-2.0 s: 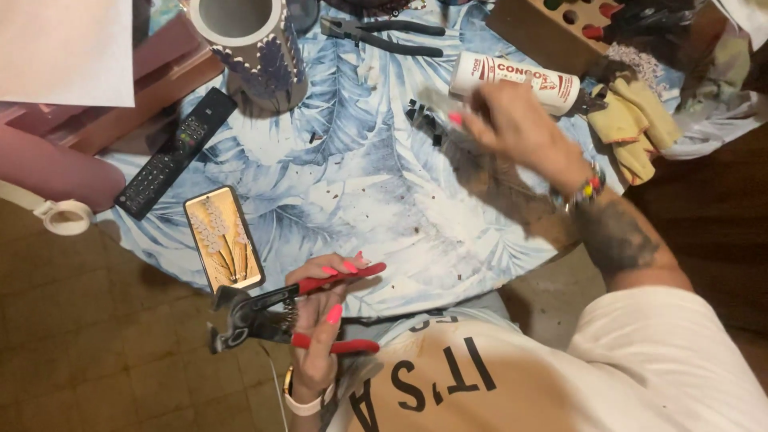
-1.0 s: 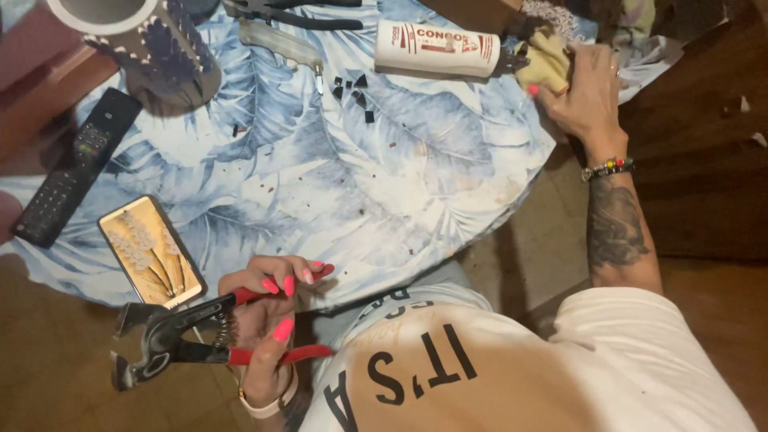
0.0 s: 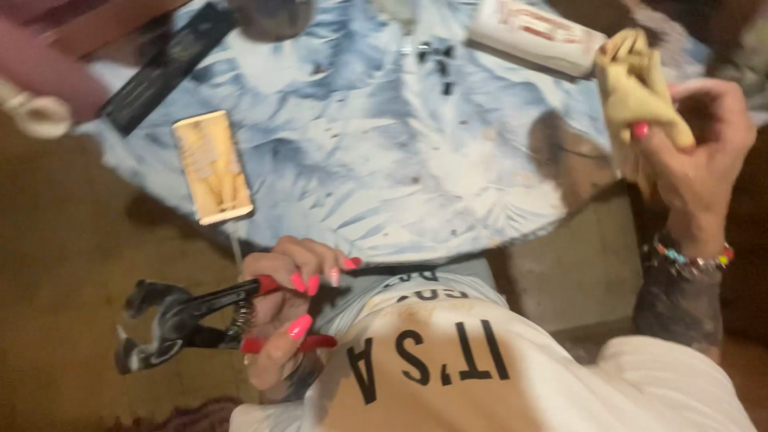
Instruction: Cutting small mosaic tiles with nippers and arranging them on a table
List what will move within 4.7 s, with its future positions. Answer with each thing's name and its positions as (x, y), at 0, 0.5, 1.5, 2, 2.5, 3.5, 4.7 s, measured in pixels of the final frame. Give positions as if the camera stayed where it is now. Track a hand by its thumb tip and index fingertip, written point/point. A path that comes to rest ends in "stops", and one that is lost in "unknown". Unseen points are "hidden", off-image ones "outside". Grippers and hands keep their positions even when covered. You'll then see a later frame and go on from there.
red-handled tile nippers: (210, 322) (69, 396) (21, 343) (47, 376) (158, 368) (241, 236) (317, 208)
yellow cloth: (638, 96) (241, 126) (319, 103) (272, 163) (405, 237) (459, 187) (443, 191)
left hand: (302, 322)/(299, 290) (225, 361)/(209, 337) (182, 330)/(182, 307) (190, 355)/(183, 320) (284, 336)/(258, 314) (316, 250)/(312, 226) (377, 229)/(371, 203)
right hand: (648, 124)/(671, 97) (285, 132)/(248, 95) (368, 115)/(334, 88) (318, 151)/(273, 139) (415, 233)/(396, 250) (478, 185)/(445, 193) (447, 221)/(429, 203)

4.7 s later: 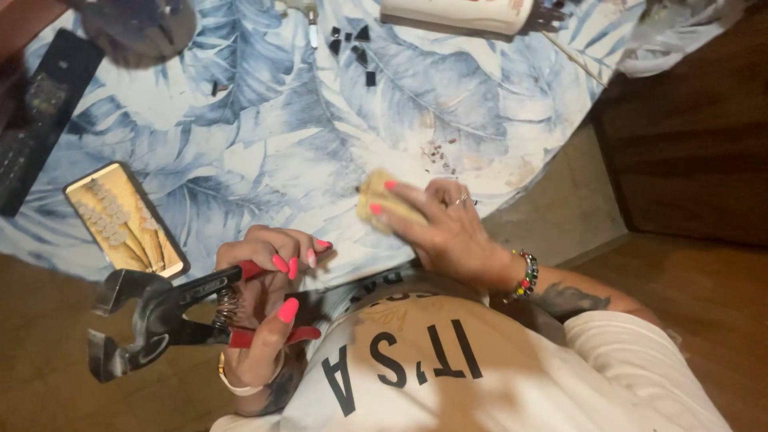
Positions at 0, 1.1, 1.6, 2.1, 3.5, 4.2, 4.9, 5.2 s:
red-handled tile nippers: (192, 314) (391, 252) (540, 170) (532, 112) (332, 159) stops
yellow cloth: (386, 202) (566, 56) (562, 70) stops
black-handled pliers: outside outside outside outside outside (378, 74) (366, 165) (366, 168)
small black mosaic tile: hidden hidden hidden hidden (255, 176) (245, 187) (258, 205) (281, 197)
left hand: (290, 299)/(277, 270) (387, 264)/(391, 227) (503, 231)/(496, 146) (381, 82)/(372, 88) (249, 188)/(263, 165) (240, 202)/(232, 177) (255, 213)/(249, 196) (279, 208)/(272, 194)
right hand: (402, 226)/(376, 215) (566, 97)/(566, 46) (499, 233)/(444, 151) (471, 162)/(470, 118) outside (414, 95)/(420, 108) (394, 183)/(403, 173) (398, 181)/(409, 166)

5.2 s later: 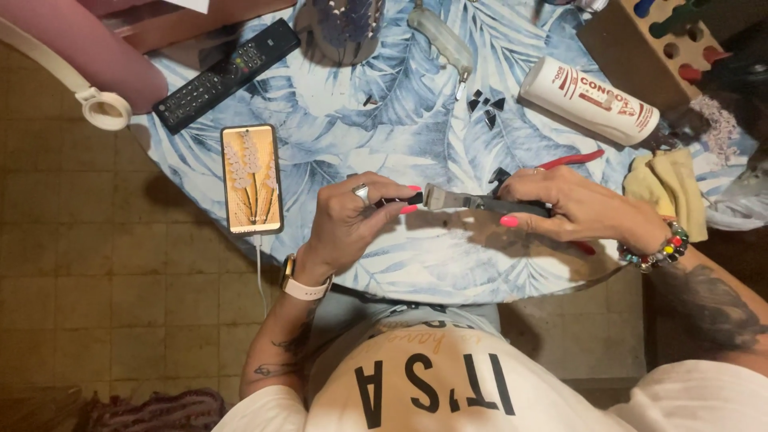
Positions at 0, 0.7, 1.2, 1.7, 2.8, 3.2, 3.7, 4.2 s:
small black mosaic tile: (415, 198) (429, 195) (432, 197) (432, 199) hidden hidden hidden hidden
left hand: (408, 206)/(411, 192) (402, 182)/(412, 196) (425, 187)/(405, 210) (423, 190)/(413, 204) (425, 185)/(413, 205) (418, 185)/(412, 207) (419, 190)/(411, 215) (422, 178)/(415, 199)
right hand: (508, 223)/(514, 215) (515, 223)/(533, 213) (512, 222)/(532, 214) (511, 224)/(520, 214) (525, 217)/(517, 196) (515, 217)/(521, 196) (515, 221)/(519, 193) (506, 206)/(511, 192)

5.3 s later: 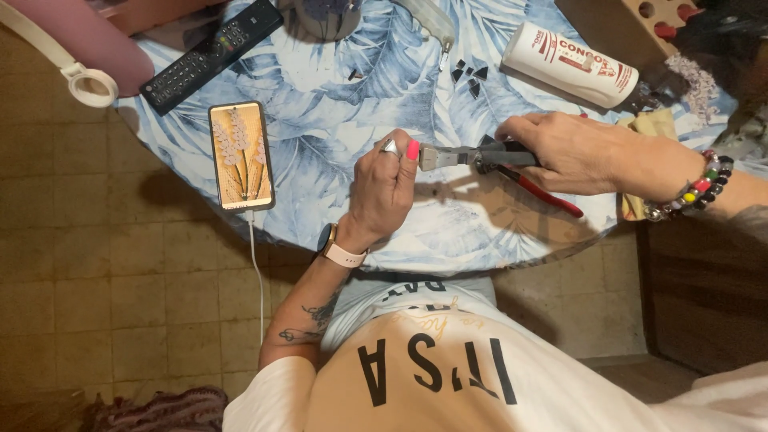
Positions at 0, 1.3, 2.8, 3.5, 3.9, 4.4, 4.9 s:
black-handled pliers: (478, 157) (481, 157) (451, 199) (453, 220) (450, 223) (477, 193) (470, 174)
small black mosaic tile: hidden hidden (399, 168) (419, 184) (416, 193) hidden hidden
left hand: (410, 149)/(398, 174) (408, 147)/(397, 175) (481, 231)/(516, 171) (520, 231)/(497, 262) (513, 237)/(508, 262) (414, 168)/(415, 178) (405, 151)/(394, 182)
right hand: (526, 162)/(508, 147) (513, 179)/(540, 167) (467, 246)/(484, 250) (457, 289)/(460, 287) (464, 287)/(465, 288) (526, 207)/(516, 208) (503, 203)/(537, 195)

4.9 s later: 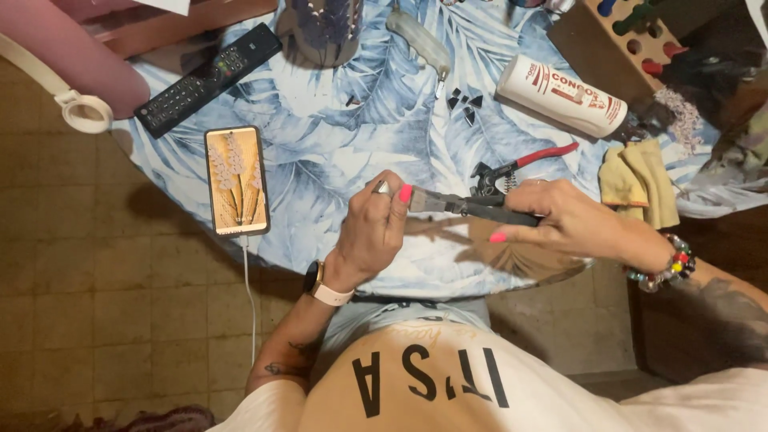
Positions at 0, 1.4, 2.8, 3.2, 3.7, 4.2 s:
black-handled pliers: (466, 208) (465, 27) (465, 27) (465, 27) hidden hidden
small black mosaic tile: hidden (399, 170) (356, 185) (389, 189) (436, 216) (443, 219)
left hand: (403, 190)/(392, 216) (384, 163)/(407, 183) (345, 185)/(363, 200) (379, 190)/(394, 205) (422, 213)/(435, 232) (434, 214)/(440, 234)
right hand: (499, 240)/(531, 232) (401, 187)/(409, 162) (385, 105)/(373, 87) (417, 192)/(409, 166) (446, 225)/(440, 205) (442, 225)/(444, 212)

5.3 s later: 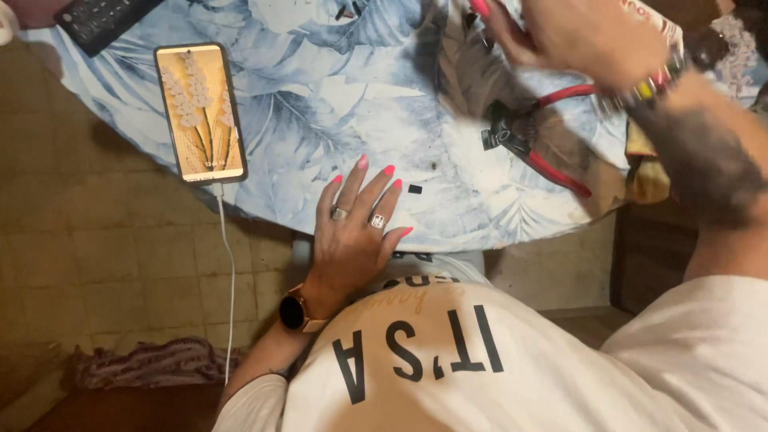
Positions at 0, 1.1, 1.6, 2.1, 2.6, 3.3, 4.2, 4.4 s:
left hand: (414, 222)/(399, 184) (416, 238)/(399, 183) (417, 237)/(399, 183) (416, 233)/(398, 183) (414, 229)/(395, 183) (412, 230)/(395, 186) stops

